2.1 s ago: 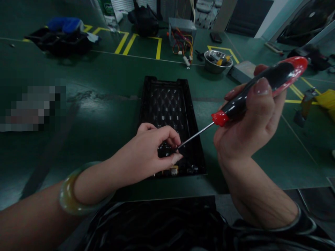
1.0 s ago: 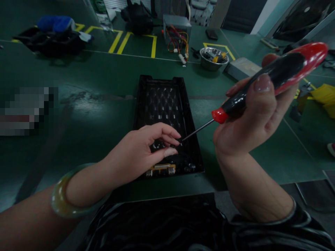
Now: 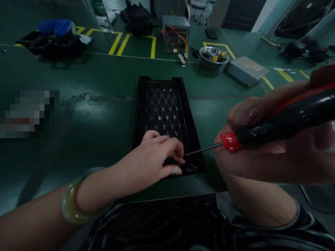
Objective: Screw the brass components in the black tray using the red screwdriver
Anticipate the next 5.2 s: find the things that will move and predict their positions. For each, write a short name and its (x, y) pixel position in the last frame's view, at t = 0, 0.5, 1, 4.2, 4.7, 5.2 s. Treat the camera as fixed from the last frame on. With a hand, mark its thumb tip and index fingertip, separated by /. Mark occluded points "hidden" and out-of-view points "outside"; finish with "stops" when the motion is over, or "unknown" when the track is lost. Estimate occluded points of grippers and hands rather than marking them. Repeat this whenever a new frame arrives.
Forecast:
red and black screwdriver: (267, 110) hidden (261, 119) (251, 111) (268, 109) (259, 83)
left hand: (182, 170)/(181, 158) (182, 168)/(184, 158) (182, 167)/(185, 158) (181, 167)/(180, 164) (180, 167)/(182, 164) (178, 150)/(177, 145)

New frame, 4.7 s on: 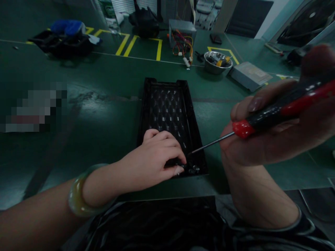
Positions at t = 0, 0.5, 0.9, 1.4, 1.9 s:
red and black screwdriver: (272, 115) (264, 91) (188, 102) (170, 118) (168, 120)
left hand: (183, 168)/(184, 165) (182, 151)/(180, 146) (147, 109)/(141, 91) (150, 113)/(142, 98) (149, 114)/(143, 97)

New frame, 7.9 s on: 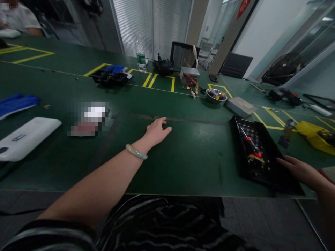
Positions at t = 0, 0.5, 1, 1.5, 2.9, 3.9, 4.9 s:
black plastic tray: hidden (207, 143) (182, 134) stops
brass-colored connector board: (256, 159) (256, 159) (256, 159) (256, 159) (179, 147) (179, 145) (177, 143)
left hand: (171, 127)/(166, 118) (170, 120)/(171, 118) (168, 122)/(166, 116) (170, 123)/(165, 116) (179, 142)/(179, 143) (180, 141)/(177, 142) (177, 140)/(176, 140)

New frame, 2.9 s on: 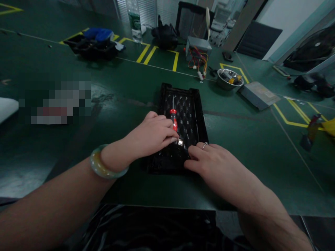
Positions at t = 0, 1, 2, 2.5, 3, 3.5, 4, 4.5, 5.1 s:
brass-colored connector board: (177, 142) (176, 140) (175, 138) (178, 136) (174, 146) (167, 162) (166, 167) stops
left hand: (175, 139)/(176, 140) (177, 137)/(174, 139) (174, 136)/(172, 135) (176, 134)/(175, 134) (176, 146)/(177, 146) (164, 114)/(164, 105) (161, 116)/(166, 106) (155, 118)/(168, 108) (156, 120)/(169, 109)
right hand: (191, 167)/(190, 170) (192, 164)/(189, 171) (186, 167)/(184, 173) (196, 133)/(190, 130) (179, 150)/(179, 141) (178, 162)/(175, 160) (172, 166)/(173, 167) stops

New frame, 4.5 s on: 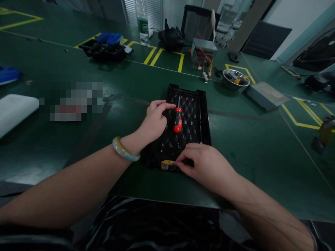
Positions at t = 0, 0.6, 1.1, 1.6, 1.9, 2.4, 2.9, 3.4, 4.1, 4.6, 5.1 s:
left hand: (161, 117)/(174, 108) (162, 118)/(174, 109) (162, 119)/(175, 109) (181, 125)/(183, 118) (180, 122)/(183, 116) (189, 135)/(189, 128) (184, 136)/(185, 135) (166, 154)/(162, 158) (165, 156)/(161, 159) (165, 155)/(159, 159) (166, 154)/(164, 160)
right hand: (179, 163)/(179, 165) (178, 164)/(179, 166) (183, 165)/(181, 167) (187, 149)/(182, 148) (186, 149)/(183, 150) (190, 136)/(192, 133) (188, 135)/(188, 136) (186, 139)/(183, 135) (189, 130)/(185, 125) (179, 123)/(170, 122) (250, 108)/(251, 78)

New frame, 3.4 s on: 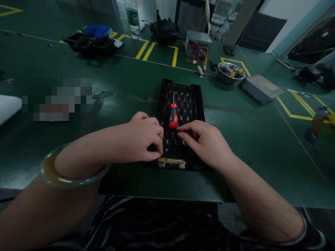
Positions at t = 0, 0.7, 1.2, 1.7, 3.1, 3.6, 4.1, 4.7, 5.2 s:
red and black screwdriver: (173, 113) (173, 113) (172, 113) (249, 89) (207, 136) (211, 134) (198, 126) (222, 108) (212, 107)
right hand: (181, 134)/(178, 131) (184, 125)/(179, 120) (174, 119)/(164, 118) (243, 95)/(243, 61) (200, 153)/(210, 90) (194, 143)/(206, 122) (195, 142)/(190, 94) (205, 117)/(219, 75) (204, 113)/(204, 99)

